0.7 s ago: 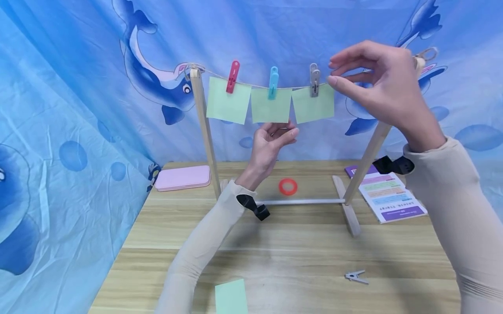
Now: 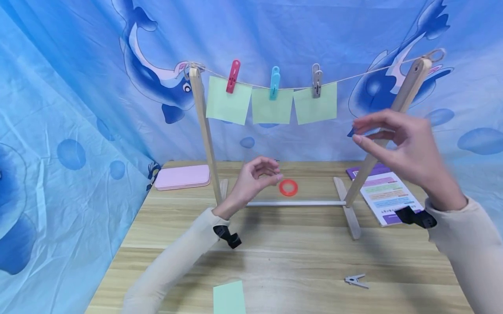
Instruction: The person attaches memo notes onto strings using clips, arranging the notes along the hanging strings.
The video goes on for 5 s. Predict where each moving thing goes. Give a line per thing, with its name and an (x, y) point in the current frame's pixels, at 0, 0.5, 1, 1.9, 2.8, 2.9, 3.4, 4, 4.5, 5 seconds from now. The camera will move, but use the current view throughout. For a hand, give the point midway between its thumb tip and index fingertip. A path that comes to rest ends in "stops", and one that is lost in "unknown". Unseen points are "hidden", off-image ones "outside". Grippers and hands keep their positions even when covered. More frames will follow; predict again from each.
green memo note: (229, 298) (229, 298) (229, 298) (229, 298) (229, 298) (229, 298) (232, 295) (239, 284) stops
gray plastic clip: (356, 281) (356, 281) (356, 281) (356, 281) (356, 281) (356, 281) (351, 268) (350, 264) (349, 263) (347, 256)
left hand: (276, 172) (260, 222) (250, 259) (232, 284) (232, 292) (232, 295) (233, 288) (238, 277) stops
right hand: (355, 134) (351, 185) (341, 222) (345, 255) (348, 272) (347, 274) (346, 272) (347, 272) (346, 270) (345, 262)

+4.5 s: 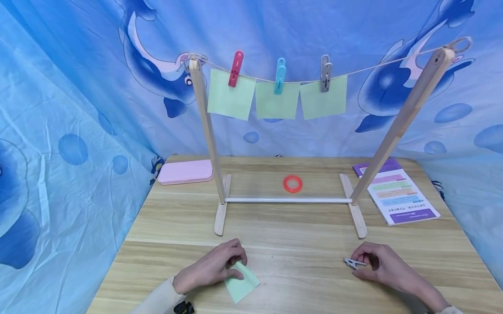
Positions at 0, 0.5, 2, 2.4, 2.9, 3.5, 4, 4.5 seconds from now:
green memo note: (241, 283) (242, 283) (248, 293) (264, 268) (277, 234) (291, 204) (308, 182) (323, 163)
gray plastic clip: (354, 263) (353, 257) (356, 233) (356, 222) (357, 204) (360, 182) (370, 150) (380, 115)
left hand: (240, 275) (241, 274) (243, 281) (249, 262) (258, 236) (272, 209) (288, 187) (302, 170)
right hand: (351, 270) (350, 262) (355, 236) (352, 222) (353, 206) (361, 183) (371, 147) (386, 106)

